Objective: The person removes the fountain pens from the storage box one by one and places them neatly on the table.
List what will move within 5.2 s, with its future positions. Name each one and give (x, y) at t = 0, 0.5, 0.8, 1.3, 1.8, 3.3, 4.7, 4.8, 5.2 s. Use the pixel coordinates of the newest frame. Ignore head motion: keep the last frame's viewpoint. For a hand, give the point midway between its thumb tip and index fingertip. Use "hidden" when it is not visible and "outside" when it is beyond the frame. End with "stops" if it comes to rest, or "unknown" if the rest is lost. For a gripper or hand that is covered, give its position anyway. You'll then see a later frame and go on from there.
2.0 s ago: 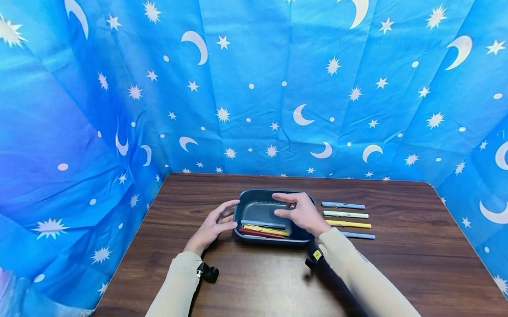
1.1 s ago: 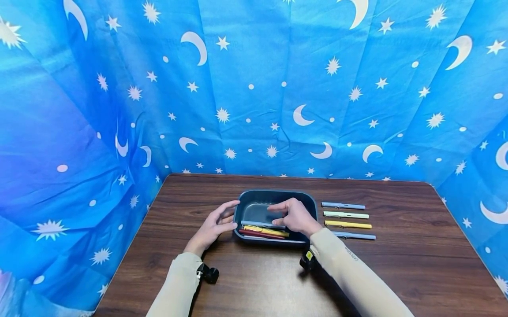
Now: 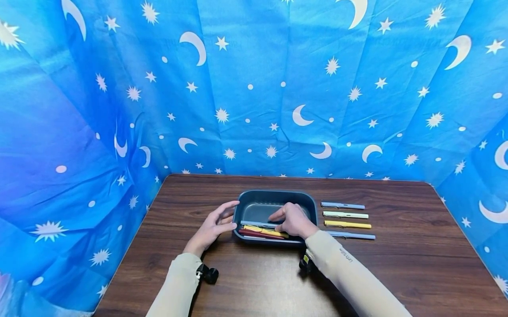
blue-gray fountain pen: (263, 225) (263, 224) (263, 223) (265, 222) (265, 214) (293, 209) (342, 225) (344, 227) (351, 235)
right hand: (260, 222) (261, 222) (261, 221) (261, 217) (261, 213) (290, 208) (337, 224) (339, 226) (346, 233)

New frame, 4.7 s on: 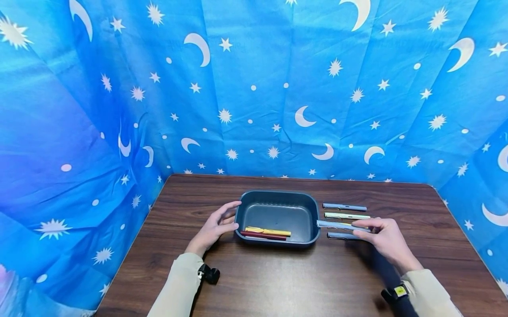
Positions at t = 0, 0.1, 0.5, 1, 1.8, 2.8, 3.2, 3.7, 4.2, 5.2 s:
blue-gray fountain pen: (344, 226) (346, 228) (353, 236) (354, 244) (354, 248) stops
right hand: (339, 225) (341, 227) (348, 234) (349, 241) (349, 246) (350, 245) (349, 245) (348, 242) (345, 231) (307, 208)

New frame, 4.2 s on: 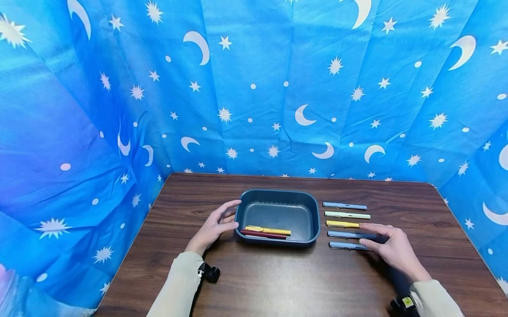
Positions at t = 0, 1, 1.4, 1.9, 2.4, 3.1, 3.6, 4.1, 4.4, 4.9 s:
right hand: (345, 230) (307, 207) (284, 202) (271, 203) (264, 209) (258, 219) (260, 224) (262, 225) stops

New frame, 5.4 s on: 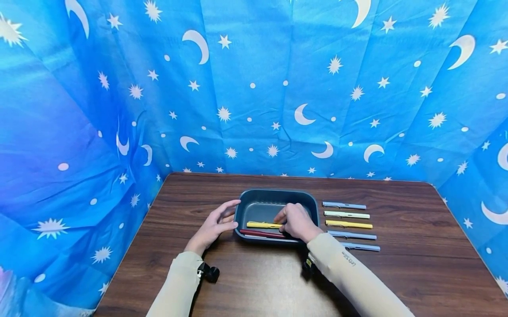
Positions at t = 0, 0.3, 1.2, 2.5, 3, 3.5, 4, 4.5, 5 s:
yellow fountain pen: (269, 225) (269, 226) (271, 219) (278, 215) (285, 214) (293, 213) (307, 216) (324, 221) (337, 225)
right hand: (265, 223) (266, 223) (264, 216) (272, 213) (278, 212) (287, 212) (299, 215) (316, 219) (329, 224)

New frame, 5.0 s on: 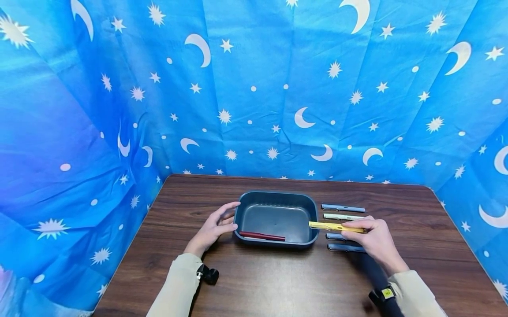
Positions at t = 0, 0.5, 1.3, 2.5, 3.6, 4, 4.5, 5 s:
yellow fountain pen: (337, 227) (347, 234) (355, 250) (357, 261) (357, 261) (358, 261) (362, 262) (362, 262)
right hand: (329, 226) (339, 233) (348, 248) (348, 257) (348, 260) (348, 260) (346, 253) (345, 236)

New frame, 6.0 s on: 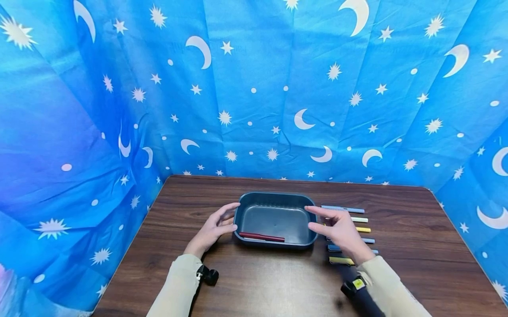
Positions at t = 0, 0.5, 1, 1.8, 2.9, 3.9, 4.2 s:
dark red fountain pen: (262, 237) (262, 237) (262, 237) (262, 237) (263, 237) (264, 227) (265, 224)
right hand: (296, 214) (271, 209) (260, 218) (259, 232) (260, 234) (262, 224) (262, 222)

